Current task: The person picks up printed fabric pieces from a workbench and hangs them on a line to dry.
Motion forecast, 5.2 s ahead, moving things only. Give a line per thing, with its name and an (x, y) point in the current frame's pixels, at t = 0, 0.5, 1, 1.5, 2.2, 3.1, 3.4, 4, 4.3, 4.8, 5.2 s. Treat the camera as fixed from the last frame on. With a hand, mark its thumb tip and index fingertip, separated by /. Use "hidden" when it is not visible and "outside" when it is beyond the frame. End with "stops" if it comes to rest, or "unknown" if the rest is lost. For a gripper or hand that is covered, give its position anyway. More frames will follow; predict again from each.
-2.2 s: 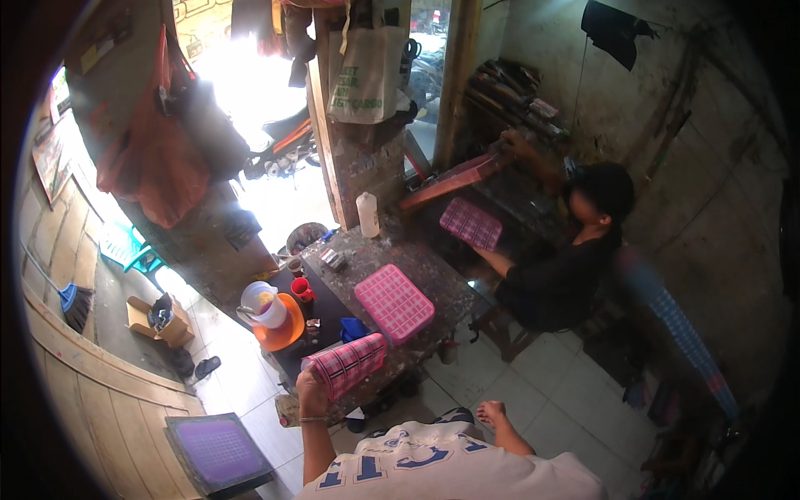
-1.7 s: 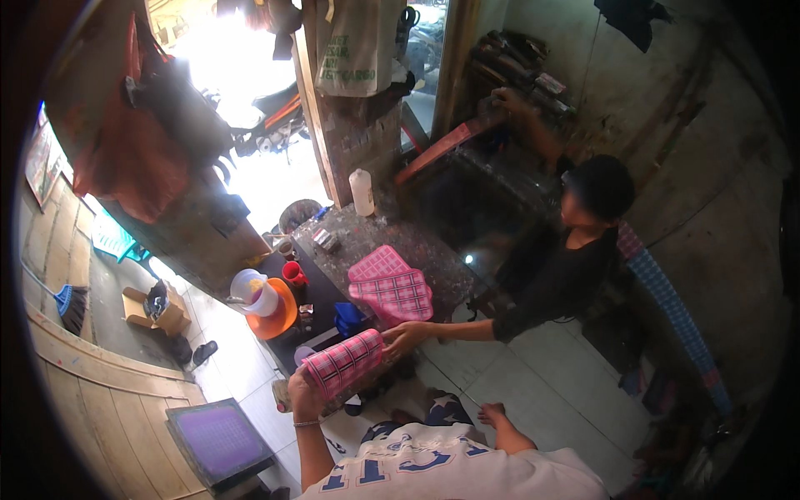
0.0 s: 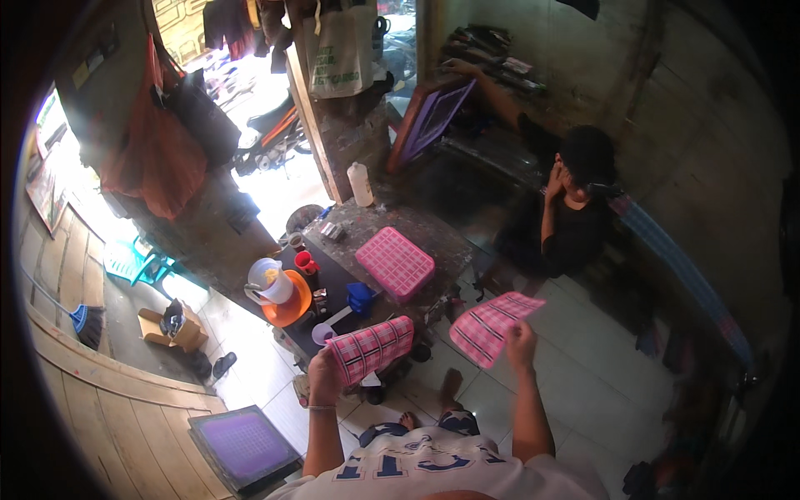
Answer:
pink plaid fabric piece: (371, 349) (535, 381) (668, 387) (715, 365) (750, 348) (766, 320) (762, 322) (758, 325) (756, 325) (764, 320) (771, 316)
pink plaid fabric piece: (492, 326) (651, 446) (708, 464) (685, 464) (740, 408) hidden (767, 349) (754, 356) stops
left hand: (333, 348)/(344, 343) (480, 361)/(475, 359) (634, 352)/(637, 356) (689, 343)/(689, 346) (732, 331)/(733, 333) (755, 307)/(755, 309) (756, 312)/(754, 313) (756, 316)/(754, 315) (754, 316)/(752, 316) (754, 320)/(751, 317) (749, 322)/(747, 321)
right hand: (511, 328)/(513, 329) (612, 431)/(614, 432) (662, 479)/(663, 477) (655, 489)/(654, 489) (720, 436)/(720, 434) unknown

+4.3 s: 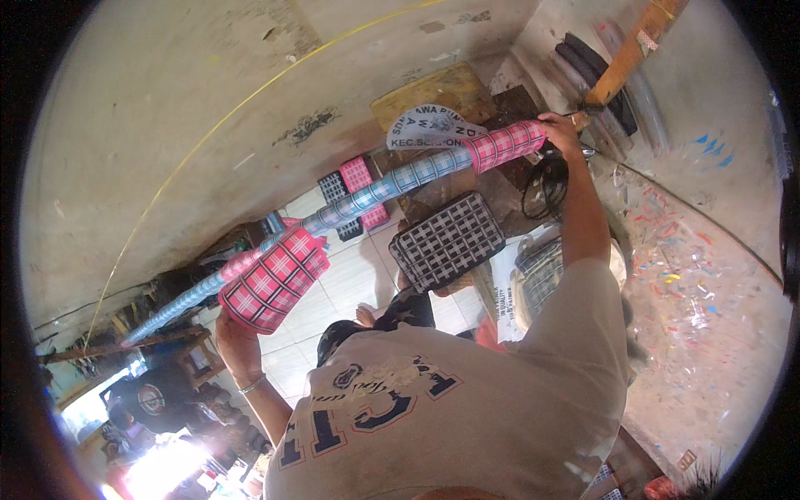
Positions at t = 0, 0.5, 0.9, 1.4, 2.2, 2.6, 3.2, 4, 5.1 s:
pink plaid fabric piece: (274, 280) (274, 292) (239, 352) (240, 389) (95, 337) (96, 313) (97, 314) (77, 299) (77, 299)
left hand: (224, 315)/(232, 299) (226, 339)/(225, 323) (208, 406)/(209, 393) (230, 433)/(227, 424) (285, 409)/(288, 405) (225, 429)/(226, 424) (237, 416)/(240, 417) (231, 437)/(233, 433) (257, 467)/(259, 462)
right hand: (539, 125)/(539, 118) (456, 168)/(456, 160) (216, 354)/(205, 346) (210, 393)/(208, 391) (85, 363)/(84, 358) (84, 335)/(81, 330) (88, 337)/(84, 331) (163, 438)/(164, 438) (209, 439)/(208, 437)

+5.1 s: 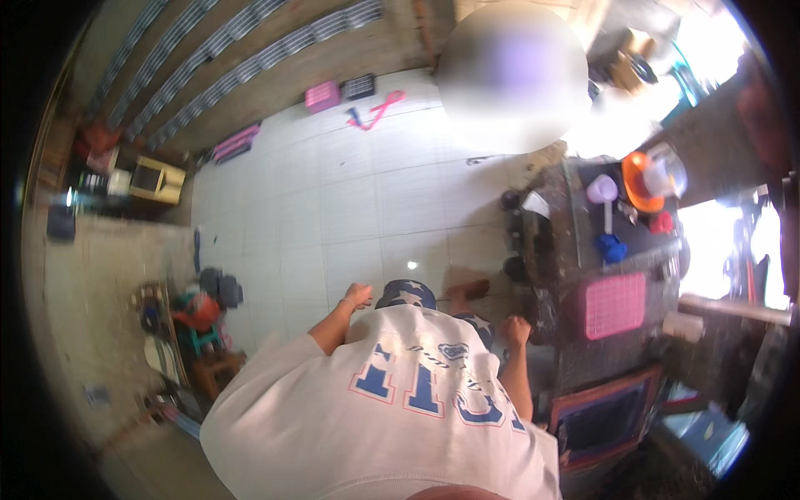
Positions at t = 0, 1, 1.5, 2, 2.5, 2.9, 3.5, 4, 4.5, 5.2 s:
pink plaid fabric piece: hidden (667, 333) (667, 333) (667, 333) (667, 346) (688, 402) (711, 324) (683, 363) (546, 425) (373, 415)
left hand: (370, 286)/(371, 289) (502, 175)/(497, 179) (526, 187)/(522, 191) (425, 164)/(424, 164) (476, 187)/(474, 187) (591, 273)/(583, 282) (613, 315)/(601, 338) (613, 331)/(597, 351) (583, 364)/(561, 376) (535, 364)/(505, 374)
right hand: (509, 321)/(508, 325) (461, 349)/(458, 346) (496, 329)/(492, 326) (566, 303)/(562, 299) (588, 310)/(587, 309) (641, 328)/(641, 324) (535, 378)/(540, 372) (525, 400)/(535, 390) (500, 382)/(507, 376) (426, 395)/(425, 391)

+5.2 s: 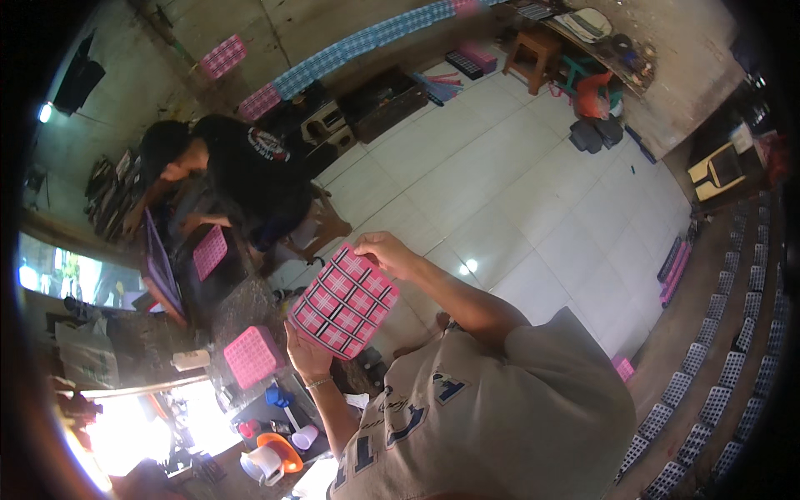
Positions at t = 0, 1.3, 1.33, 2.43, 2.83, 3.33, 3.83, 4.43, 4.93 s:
pink plaid fabric piece: (344, 301) (210, 413) (208, 417) (190, 445) (184, 424) (241, 431) (292, 455) stops
pink plaid fabric piece: (210, 251) (210, 251) (210, 251) (210, 251) (210, 251) (210, 251) (264, 354) (280, 358) (278, 357)
left hand: (288, 323)/(306, 305) (252, 415)/(248, 405) (253, 419)/(248, 409) (247, 433)/(240, 423) (245, 438)/(238, 429) (289, 475)/(280, 465) (324, 495)/(314, 488) (320, 490)/(311, 481) (325, 491)/(316, 481)
right hand: (357, 250)/(360, 255) (459, 319)/(463, 319) (455, 321)/(458, 320) (391, 316)/(394, 318) (390, 307)/(393, 307) (332, 323)/(336, 324) (288, 363)/(292, 363) (288, 339)/(290, 340) (292, 368)/(304, 360)

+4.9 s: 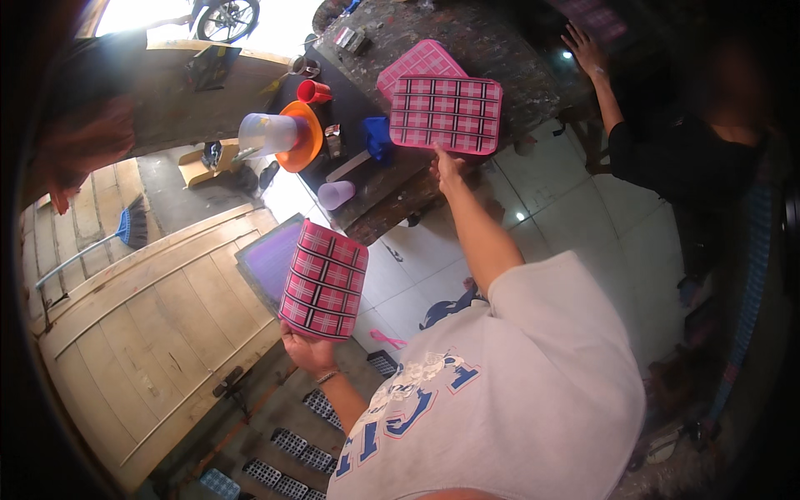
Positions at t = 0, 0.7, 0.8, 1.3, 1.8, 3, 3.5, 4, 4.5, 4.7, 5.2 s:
pink plaid fabric piece: (324, 280) (337, 277) (350, 271) (455, 287) (619, 316) (748, 261) (751, 248) (754, 248) (770, 246) (779, 257) (773, 265)
pink plaid fabric piece: (446, 114) (486, 229) (509, 295) (578, 423) (640, 440) hidden hidden hidden hidden hidden hidden
left hand: (286, 320)/(291, 300) (298, 325)/(302, 306) (314, 322)/(320, 304) (404, 331)/(426, 318) (603, 354)/(619, 345) (759, 259)/(764, 263) (761, 267)/(767, 260) (764, 269)/(770, 262) unknown
right hand: (436, 147)/(448, 153) (485, 187)/(487, 195) (522, 237)/(522, 245) (617, 396)/(619, 393) (647, 418)/(650, 416) unknown

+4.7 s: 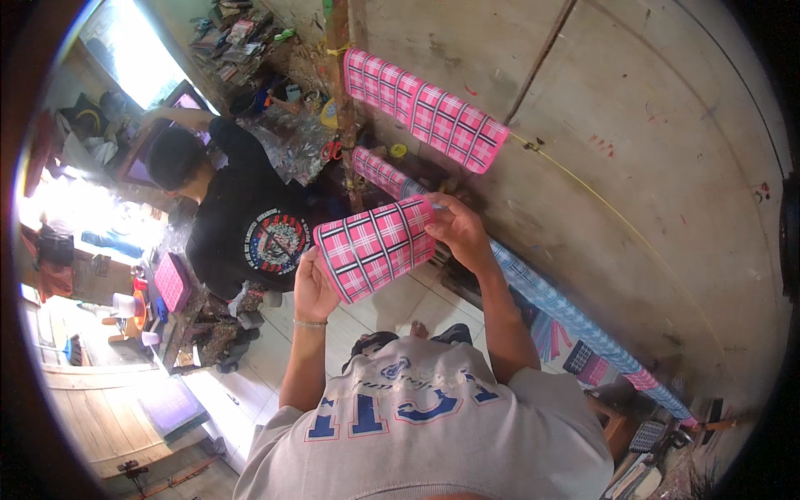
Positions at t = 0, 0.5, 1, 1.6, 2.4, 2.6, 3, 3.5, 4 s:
pink plaid fabric piece: (375, 246) (425, 256) (553, 154) (527, 177) (530, 170) (530, 170) (530, 170) hidden hidden
left hand: (314, 247)/(335, 235) (332, 249)/(360, 246) (338, 296)/(350, 302) (337, 335)/(340, 341) (338, 337)/(342, 339) (329, 340)/(334, 342) (312, 385)/(321, 387) (321, 453)/(328, 449) (341, 467)/(351, 465)
right hand: (433, 227)/(426, 209) (453, 237)/(454, 233) (589, 200)/(592, 191) (574, 186)/(579, 176) (488, 262)/(491, 252) (412, 312)/(415, 295) (298, 320)/(293, 326) (305, 393)/(307, 392) (241, 403)/(243, 398)

